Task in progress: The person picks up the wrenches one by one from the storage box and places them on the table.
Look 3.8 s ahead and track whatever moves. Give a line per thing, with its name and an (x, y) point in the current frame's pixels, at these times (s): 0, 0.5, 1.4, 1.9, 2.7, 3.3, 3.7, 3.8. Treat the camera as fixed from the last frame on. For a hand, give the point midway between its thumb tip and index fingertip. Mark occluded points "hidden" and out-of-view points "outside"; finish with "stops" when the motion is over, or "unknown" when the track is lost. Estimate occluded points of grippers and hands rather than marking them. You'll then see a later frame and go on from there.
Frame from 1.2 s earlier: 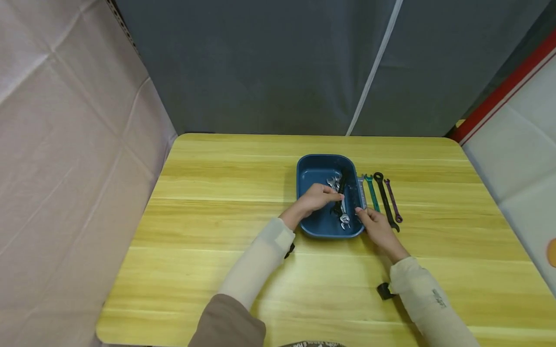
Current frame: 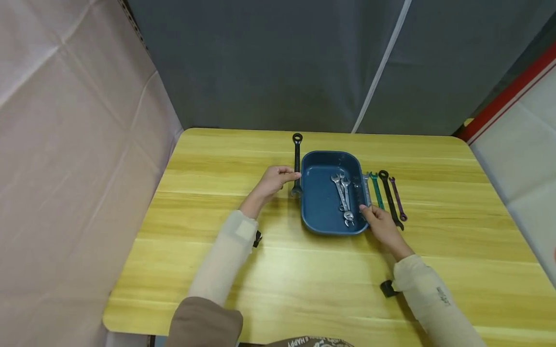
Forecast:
black ratcheting wrench: (297, 164) (291, 179) (291, 190) (291, 192) stops
left hand: (299, 175) (292, 188) (292, 197) (292, 202) (292, 203) (296, 180) (314, 173) (321, 171)

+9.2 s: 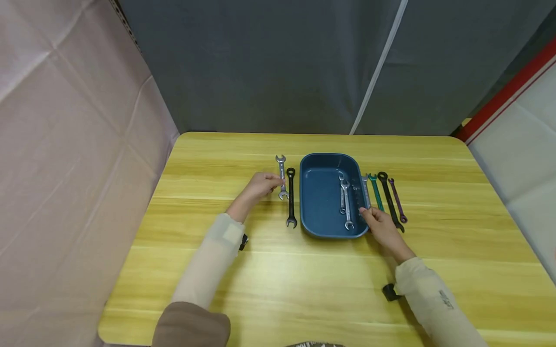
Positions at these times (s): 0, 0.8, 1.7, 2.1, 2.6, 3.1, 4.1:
silver open-ended wrench: (282, 177) (278, 189) (281, 194) (281, 195) (283, 196) (283, 196) (282, 201)
left hand: (285, 182) (279, 196) (283, 200) (282, 203) (282, 206) (282, 202) (315, 171)

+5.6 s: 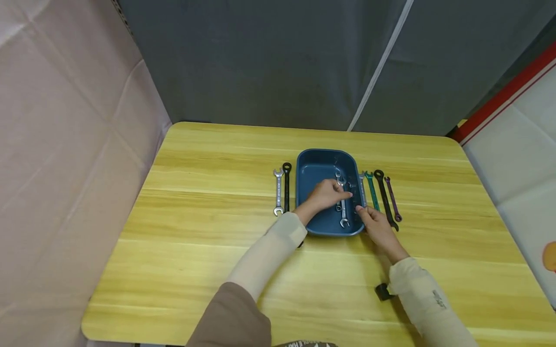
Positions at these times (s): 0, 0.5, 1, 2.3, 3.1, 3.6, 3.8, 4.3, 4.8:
silver open-ended wrench: (343, 204) (343, 204) (343, 203) (338, 203) (335, 201) (340, 198) (345, 196) (349, 192) (343, 186)
left hand: (347, 196) (342, 200) (342, 206) (341, 209) (339, 204) (340, 198) (343, 199) (346, 197) (341, 191)

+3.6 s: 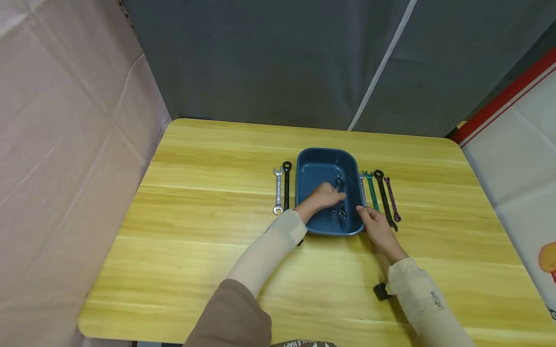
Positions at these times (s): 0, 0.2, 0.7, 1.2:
silver open-ended wrench: (341, 198) (345, 195) (349, 192) (343, 185)

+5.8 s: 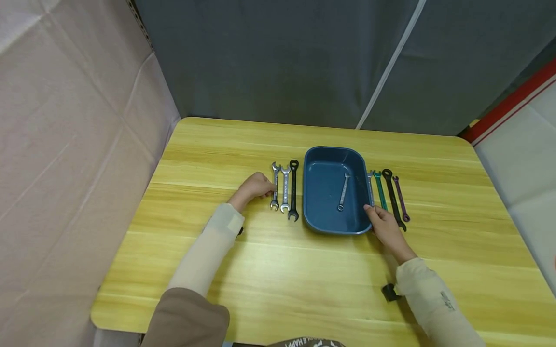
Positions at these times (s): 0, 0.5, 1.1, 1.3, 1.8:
left hand: (273, 193) (273, 190) (283, 174) (293, 167) (325, 168)

